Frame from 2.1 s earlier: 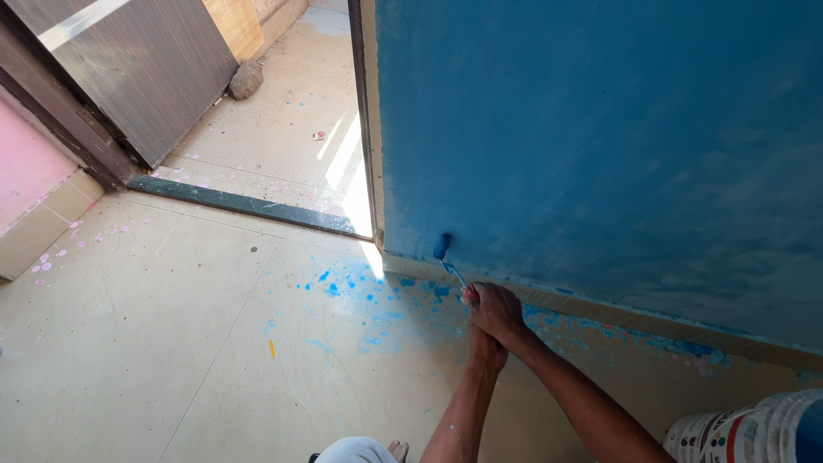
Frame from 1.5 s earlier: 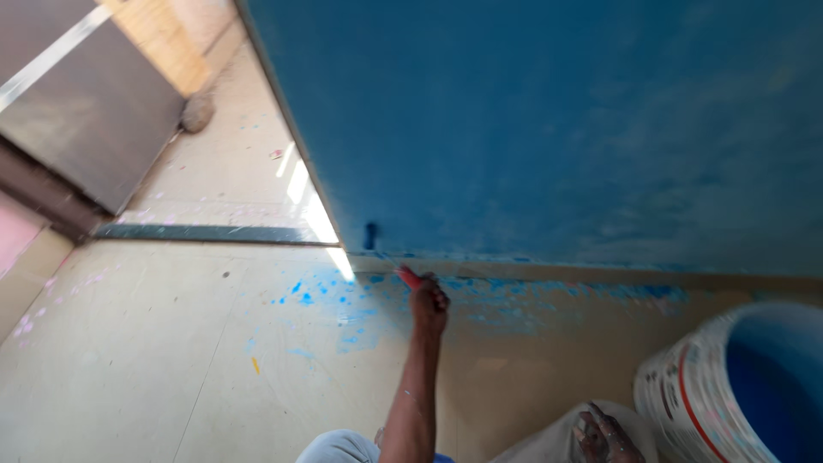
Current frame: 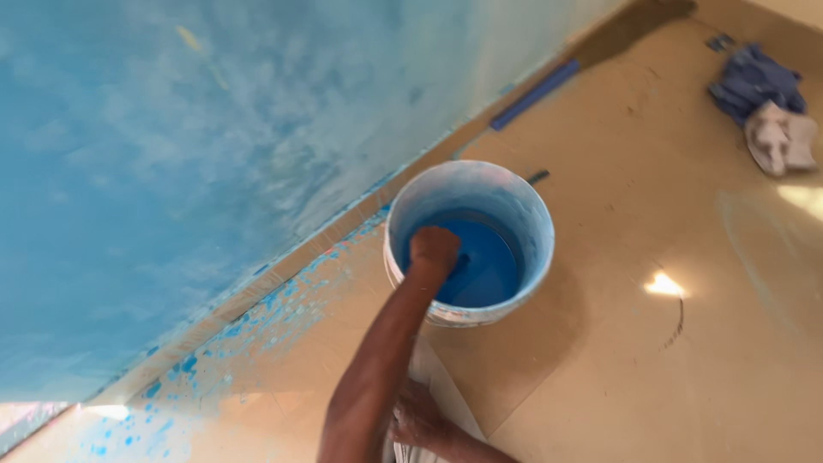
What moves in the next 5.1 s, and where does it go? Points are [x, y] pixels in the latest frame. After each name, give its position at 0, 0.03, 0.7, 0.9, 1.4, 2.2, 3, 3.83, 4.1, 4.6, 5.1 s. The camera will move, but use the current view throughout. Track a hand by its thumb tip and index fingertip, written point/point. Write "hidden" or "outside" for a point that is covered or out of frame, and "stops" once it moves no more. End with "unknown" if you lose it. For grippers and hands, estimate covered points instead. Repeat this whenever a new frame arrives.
small paint roller with red handle: [454, 262] [456, 263] [465, 241] [463, 213] [460, 243] [467, 255] [478, 255] [435, 249] [353, 279] [179, 382] [1, 416]
left hand: [446, 248]/[446, 247] [450, 251]/[447, 249] [449, 244]/[449, 245] [436, 246]/[417, 235] [444, 268]/[423, 264] [459, 286]/[438, 272] [463, 295]/[443, 274] [439, 294]/[422, 281] [366, 321]/[366, 312] [193, 432]/[194, 406] outside/[18, 437]
right hand: [378, 414]/[372, 385] [378, 414]/[373, 386] [382, 403]/[379, 383] [380, 402]/[378, 379] [391, 393]/[391, 371] [394, 393]/[387, 367] [388, 397]/[381, 363] [403, 373]/[398, 353] [400, 321]/[385, 314] [213, 405]/[213, 418] [44, 440]/[35, 446]

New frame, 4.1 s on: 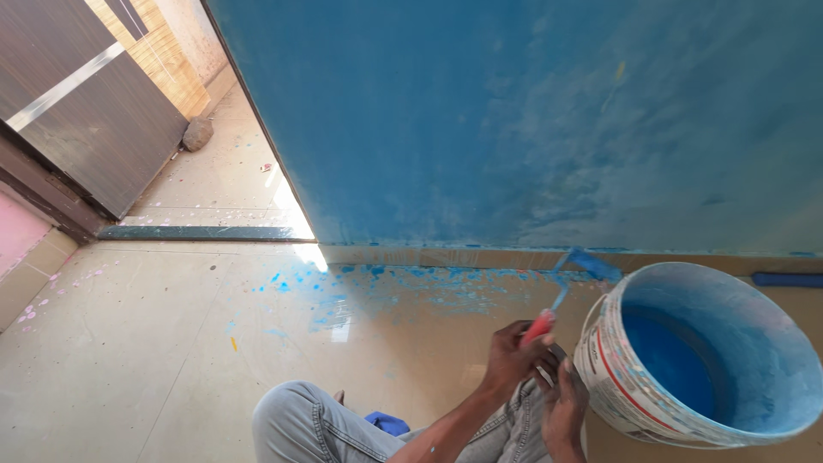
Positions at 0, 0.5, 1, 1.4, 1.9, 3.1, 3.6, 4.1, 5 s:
small paint roller with red handle: [558, 300] [393, 272] [313, 214] [310, 190] [328, 265] [331, 267] [334, 271] [330, 253] [335, 265]
left hand: [548, 337]/[546, 332] [384, 308]/[388, 294] [301, 245]/[309, 232] [305, 223]/[308, 209] [318, 288]/[324, 281] [323, 286]/[326, 281] [325, 290]/[328, 285] [323, 278]/[326, 271] [324, 286]/[334, 284]
right hand: [563, 364]/[548, 349] [399, 304]/[387, 313] [316, 243]/[305, 243] [315, 217]/[305, 226] [328, 285]/[319, 293] [332, 286]/[322, 292] [334, 287]/[324, 293] [332, 275]/[322, 280] [332, 281]/[323, 296]

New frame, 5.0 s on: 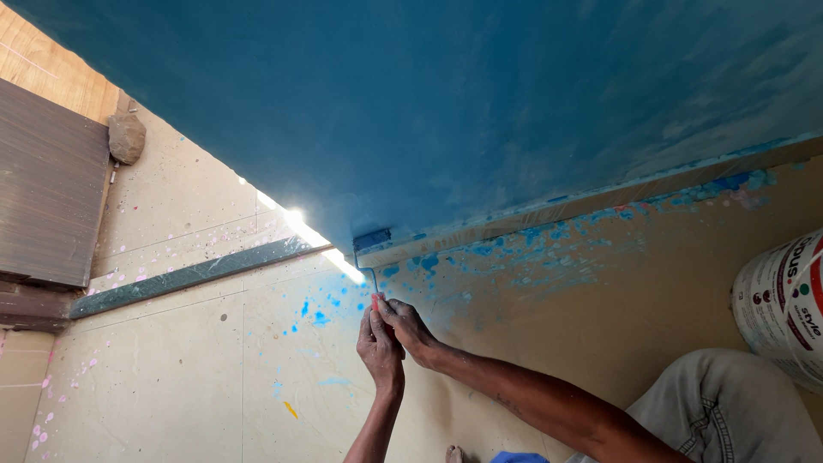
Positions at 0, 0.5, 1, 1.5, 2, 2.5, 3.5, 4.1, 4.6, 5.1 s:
small paint roller with red handle: [374, 275] [339, 239] [367, 228] [452, 223] [336, 223] [315, 229] [352, 263] [364, 278] [370, 285] [367, 285]
left hand: [373, 310]/[383, 299] [361, 277]/[374, 261] [399, 256]/[408, 236] [475, 259]/[483, 241] [355, 268]/[358, 245] [324, 278]/[330, 256] [356, 303]/[357, 287] [366, 313]/[370, 299] [370, 317]/[374, 305] [368, 319]/[367, 307]
right hand: [380, 299]/[374, 317] [361, 267]/[362, 276] [389, 252]/[406, 265] [466, 249]/[474, 254] [357, 250]/[364, 257] [334, 263]/[337, 277] [363, 292]/[364, 304] [371, 301]/[374, 315] [376, 305]/[373, 316] [377, 306]/[367, 316]

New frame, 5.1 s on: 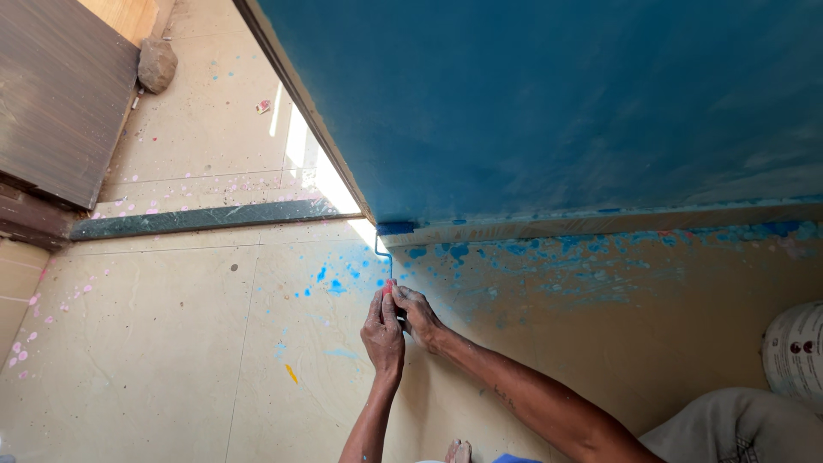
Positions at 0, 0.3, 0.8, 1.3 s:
left hand: [387, 296]/[387, 284] [396, 300]/[382, 288] [389, 312]/[374, 292] [402, 309]/[388, 284]
right hand: [395, 285]/[382, 294] [394, 279]/[380, 293] [378, 287]/[364, 291] [394, 282]/[382, 288]

